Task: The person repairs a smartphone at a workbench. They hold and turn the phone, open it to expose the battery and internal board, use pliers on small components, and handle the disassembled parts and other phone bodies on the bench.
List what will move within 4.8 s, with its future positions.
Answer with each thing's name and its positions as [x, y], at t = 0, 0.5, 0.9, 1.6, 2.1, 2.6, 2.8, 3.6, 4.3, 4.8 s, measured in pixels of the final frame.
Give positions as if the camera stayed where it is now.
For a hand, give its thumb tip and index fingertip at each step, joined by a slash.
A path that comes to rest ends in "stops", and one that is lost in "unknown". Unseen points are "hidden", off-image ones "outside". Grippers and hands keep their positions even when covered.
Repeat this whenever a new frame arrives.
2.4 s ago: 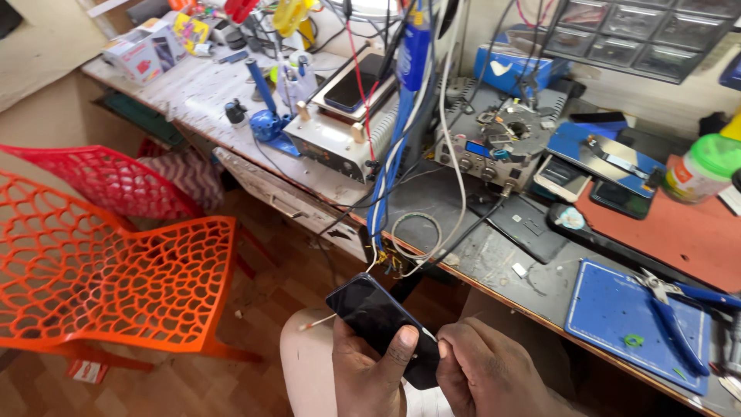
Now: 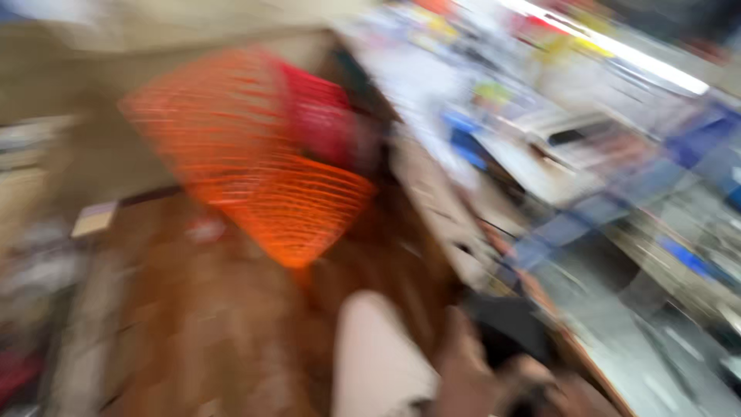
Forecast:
black smartphone: [509, 338] [541, 360] [568, 383] outside outside outside outside outside outside outside
left hand: [555, 389]/[509, 328] [572, 381]/[547, 331] [590, 405]/[575, 352] outside/[628, 416] outside/[645, 412] outside/[632, 403] outside/[622, 403] outside outside outside
right hand: [537, 397]/[539, 389] outside/[584, 410] outside outside outside outside outside outside outside outside

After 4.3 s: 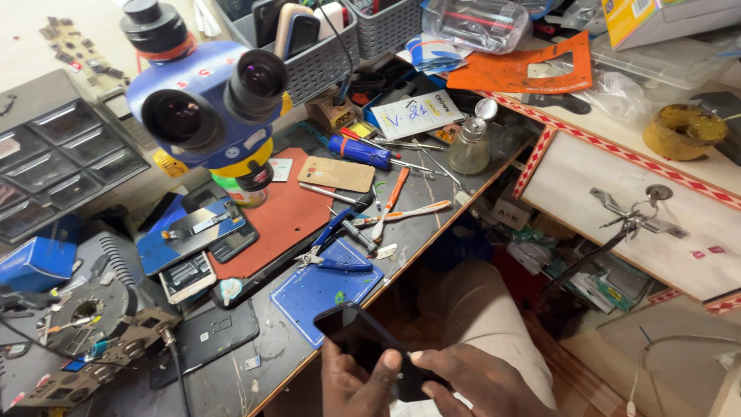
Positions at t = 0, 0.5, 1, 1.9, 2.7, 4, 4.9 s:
black smartphone: [375, 351] [379, 345] [392, 345] [376, 397] [382, 395] [412, 409] [420, 401]
left hand: [399, 350]/[360, 305] [379, 352]/[358, 305] [366, 380]/[351, 320] [386, 406]/[371, 389] [392, 402]/[376, 390] [408, 406]/[392, 392] [415, 389]/[403, 381]
right hand: [428, 386]/[424, 356] [433, 378]/[433, 339] [418, 362]/[446, 283] [411, 397]/[408, 385] [423, 394]/[416, 379] [445, 376]/[417, 386] [439, 376]/outside

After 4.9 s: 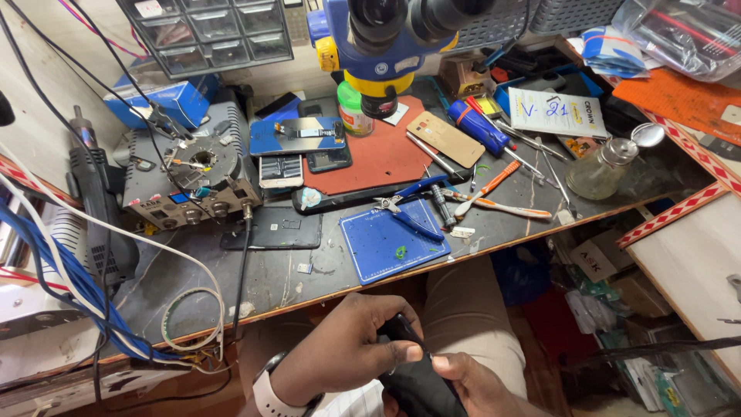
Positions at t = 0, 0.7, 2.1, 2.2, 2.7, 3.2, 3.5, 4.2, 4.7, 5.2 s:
black smartphone: [417, 371] [413, 376] [414, 375] [414, 374] [419, 372] [419, 373] [420, 374] [401, 271] [352, 147] [321, 158]
left hand: [420, 356]/[411, 345] [420, 365]/[411, 349] [415, 356]/[407, 347] [415, 356]/[407, 347] [421, 356]/[411, 344] [423, 358]/[410, 345] [422, 358]/[410, 345] [310, 268]/[289, 231] [305, 270]/[300, 258] [286, 270]/[280, 253]
right hand: [444, 362]/[401, 386] [444, 372]/[406, 382] [444, 372]/[408, 386] [440, 365]/[404, 377] [448, 362]/[405, 376] [448, 361]/[409, 377] [444, 353]/[398, 385] [428, 283]/[417, 270] [362, 162]/[357, 155] [354, 221]/[382, 170]

